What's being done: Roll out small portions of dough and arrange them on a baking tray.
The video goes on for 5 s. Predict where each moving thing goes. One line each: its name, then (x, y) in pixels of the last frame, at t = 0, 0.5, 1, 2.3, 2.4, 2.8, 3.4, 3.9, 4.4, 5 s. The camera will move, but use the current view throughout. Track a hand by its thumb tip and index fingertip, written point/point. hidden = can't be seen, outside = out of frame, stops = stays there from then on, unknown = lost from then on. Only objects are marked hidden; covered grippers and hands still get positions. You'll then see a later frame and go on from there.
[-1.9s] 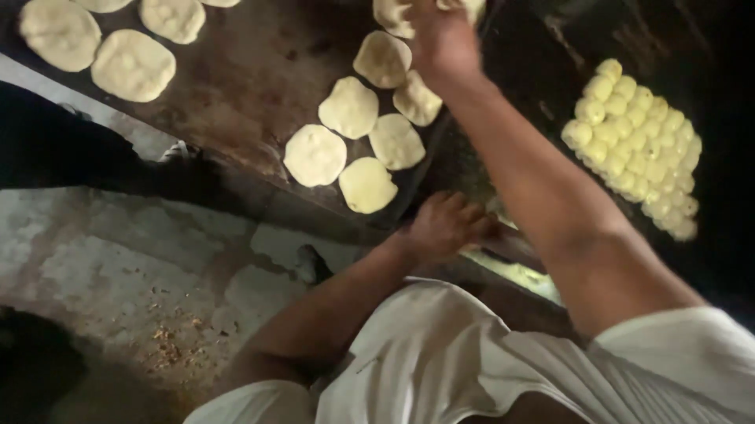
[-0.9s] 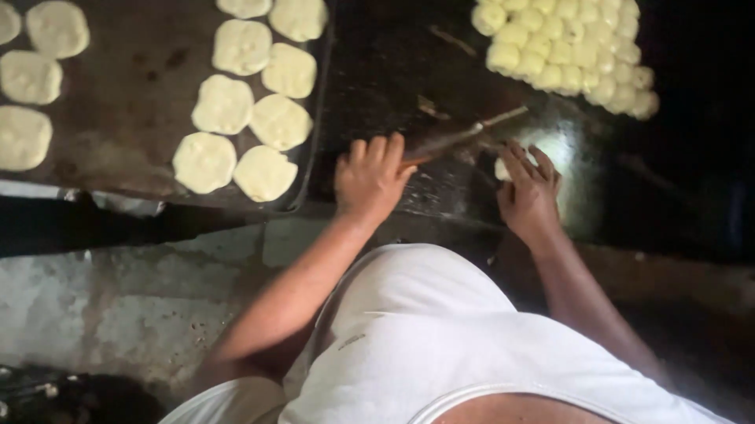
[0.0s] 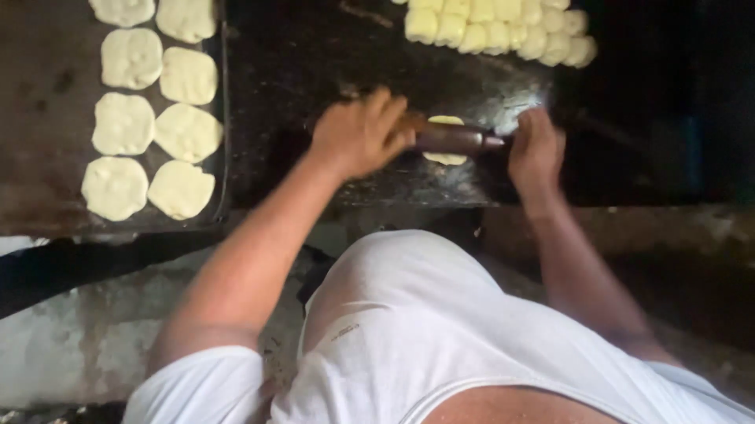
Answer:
dark wooden rolling pin: (425, 137) (382, 186) (349, 188) (360, 110) (367, 111) (424, 112) (410, 174) (409, 164) (383, 207) (397, 186)
pale dough portion: (446, 140) (430, 150) hidden hidden hidden hidden hidden hidden hidden hidden
pale dough portion: hidden hidden outside (452, 126) (452, 137) (442, 137) (443, 133) (355, 112) (74, 214) (59, 214)
left hand: (410, 140)/(400, 99) (354, 201)/(359, 161) (330, 207)/(324, 168) (349, 138)/(326, 100) (355, 134)/(334, 95) (403, 119)/(392, 84) (382, 190)/(394, 151) (380, 180)/(374, 142) (360, 186)/(350, 158) (378, 166)/(380, 142)
right hand: (525, 123)/(519, 118) (451, 129)/(452, 121) outside (435, 173)/(447, 118) (429, 194)/(442, 136) (512, 97)/(508, 96) (462, 121)/(467, 104) (373, 92)/(368, 65) (108, 201)/(67, 205) (30, 209)/(16, 197)

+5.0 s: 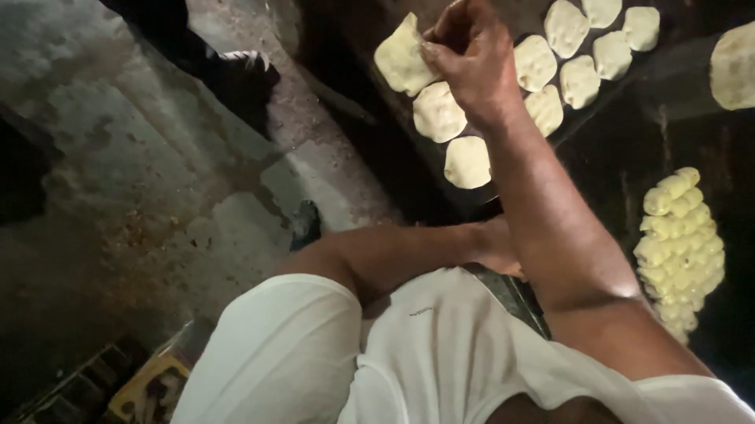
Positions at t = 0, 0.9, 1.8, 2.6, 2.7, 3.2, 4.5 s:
dark wooden rolling pin: (523, 300) hidden hidden hidden hidden (570, 301) (559, 301)
pale dough portion: (403, 57) (424, 81) (407, 91) stops
left hand: (533, 280)/(543, 269) (524, 290)/(540, 273) (543, 283)/(570, 270) (535, 285)/(547, 274) (534, 285)/(548, 278) (548, 280)/(557, 275) (538, 286)/(557, 278)
right hand: (426, 46)/(439, 34) (448, 87)/(442, 63) (602, 21)/outside (613, 38)/(623, 27) (620, 39)/(628, 30) (624, 22)/(633, 30) (585, 32)/(620, 2)

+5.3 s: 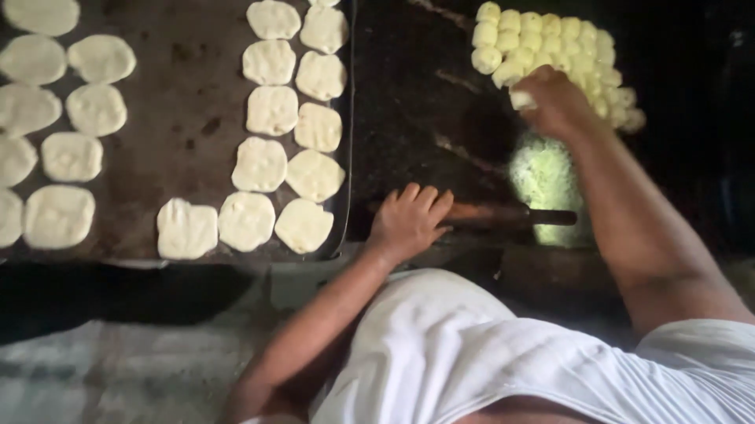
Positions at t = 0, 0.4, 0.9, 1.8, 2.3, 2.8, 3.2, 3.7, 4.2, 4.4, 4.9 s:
dark wooden rolling pin: (474, 214) (465, 169) (480, 180) (475, 218) (461, 206) (463, 205) (472, 205) (478, 154) (480, 155) (510, 185) (488, 198)
pale dough portion: (521, 99) (542, 177) (519, 206) (513, 195) outside hidden hidden hidden hidden hidden hidden
pale dough portion: hidden (551, 112) (551, 112) (551, 112) (544, 109) (538, 107) (534, 105) (536, 184) (505, 192) (215, 140) (215, 140)
left hand: (446, 231)/(448, 193) (446, 199)/(436, 164) (455, 192)/(453, 153) (444, 219)/(469, 194) (429, 215)/(440, 187) (436, 221)/(446, 192) (445, 221)/(452, 186) (459, 181)/(449, 147) (454, 176)/(451, 142) (482, 193)/(490, 157) (464, 210)/(476, 174)
right hand: (529, 108)/(522, 87) (544, 193)/(543, 159) (549, 216)/(547, 210) (526, 195)/(531, 183) outside outside (530, 123)/(518, 106) (537, 204)/(530, 178) (512, 223)/(517, 186) (586, 178)/(582, 179) (562, 196)/(560, 192)

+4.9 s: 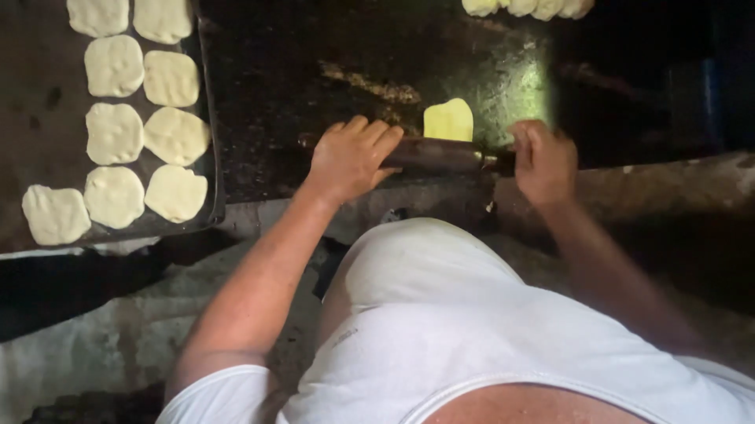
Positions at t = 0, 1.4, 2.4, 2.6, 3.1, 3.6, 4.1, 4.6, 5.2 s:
dark wooden rolling pin: (422, 154) (374, 193) (388, 109) (388, 100) (465, 105) (450, 158) (415, 161) (403, 177) (399, 184)
pale dough portion: hidden hidden (487, 132) (487, 132) (484, 132) (484, 132) (378, 113) (91, 116) (118, 107)
left hand: (390, 175)/(396, 130) (358, 191)/(360, 167) (369, 143)/(344, 109) (374, 132)/(346, 99) (444, 98)/(423, 69) (434, 177)/(430, 135) (390, 182)/(383, 145) (394, 190)/(376, 148) (391, 206)/(378, 164)
right hand: (520, 135)/(518, 130) outside/(42, 8) (493, 148)/(498, 103) (467, 175)/(479, 139) (559, 76)/(563, 85) (523, 115)/(527, 111) (381, 89)/(373, 79) (99, 109)/(78, 115) outside/(189, 3)

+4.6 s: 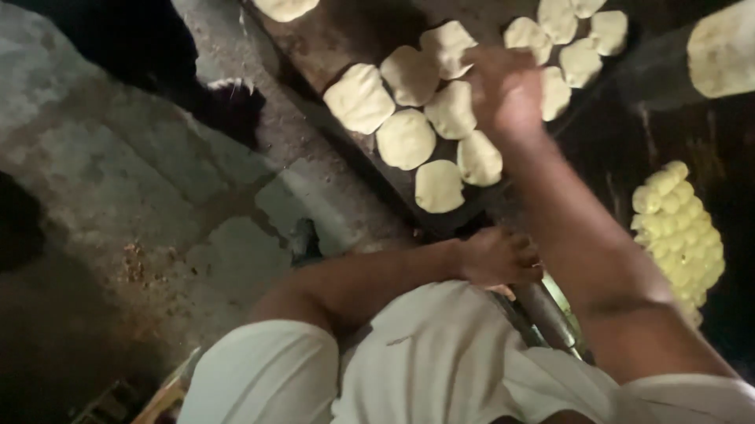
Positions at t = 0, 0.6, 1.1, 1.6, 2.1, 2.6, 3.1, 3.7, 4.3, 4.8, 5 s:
dark wooden rolling pin: (533, 300) (532, 304) (552, 299) (576, 263) (586, 290) (562, 311) (538, 301) (533, 299) (555, 304) (588, 272) (595, 269)
pale dough portion: hidden hidden (636, 288) (581, 314) (571, 307) (571, 307) (572, 275) (474, 17) stops
pale dough portion: hidden hidden hidden (659, 300) (659, 300) (659, 300) (659, 300) (659, 300) (654, 295) (586, 326) (597, 329)
left hand: (510, 297)/(540, 268) (503, 305)/(535, 280) (525, 298)/(547, 268) (549, 268)/(567, 241) (592, 281)/(592, 251) (537, 303)/(572, 288) (508, 290)/(532, 270) (508, 283)/(524, 266) (522, 299)/(554, 275) (558, 277)/(578, 250) (563, 270)/(586, 246)
right hand: (477, 65)/(463, 49) (643, 125)/(630, 128) (645, 305)/(649, 295) (577, 338)/(616, 319) (632, 336)/(633, 336) (588, 322)/(605, 312) (599, 282)/(603, 269) (515, 62)/(499, 48) (649, 301)/(654, 288) (585, 349)/(609, 324) (575, 353)/(606, 329)

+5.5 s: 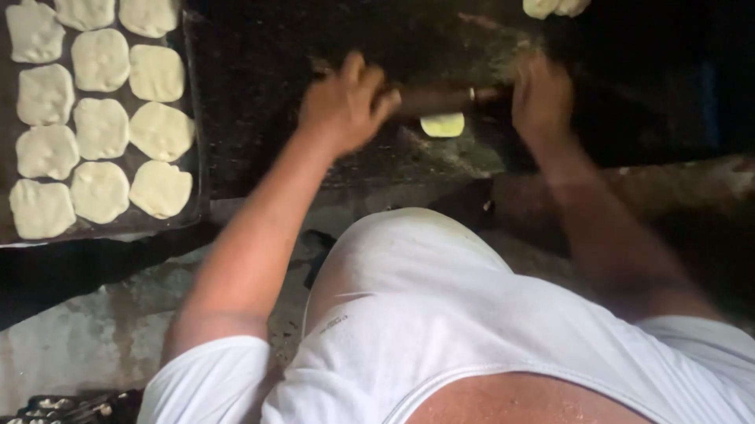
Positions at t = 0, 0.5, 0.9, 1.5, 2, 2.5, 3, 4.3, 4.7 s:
dark wooden rolling pin: (419, 100) (402, 155) (362, 170) (321, 165) (312, 168) (359, 159) (371, 121) (396, 189) (359, 164)
pale dough portion: (442, 122) (442, 122) (430, 113) outside outside outside outside hidden hidden
pale dough portion: (539, 6) (539, 6) (539, 6) hidden hidden outside (488, 122) (459, 128) (286, 91)
left hand: (395, 115)/(378, 75) (375, 171)/(380, 124) (334, 188)/(325, 144) (302, 172)/(299, 153) (301, 180)/(296, 156) (341, 189)/(324, 145) (358, 157)/(331, 124) (368, 200)/(374, 157) (336, 187)/(326, 151)
right hand: (520, 67)/(522, 69) (467, 111)/(466, 84) (424, 96)/(423, 77) outside outside (533, 31)/outside (475, 148)/(483, 110) (476, 125)/(483, 105) (295, 53)/(289, 46)

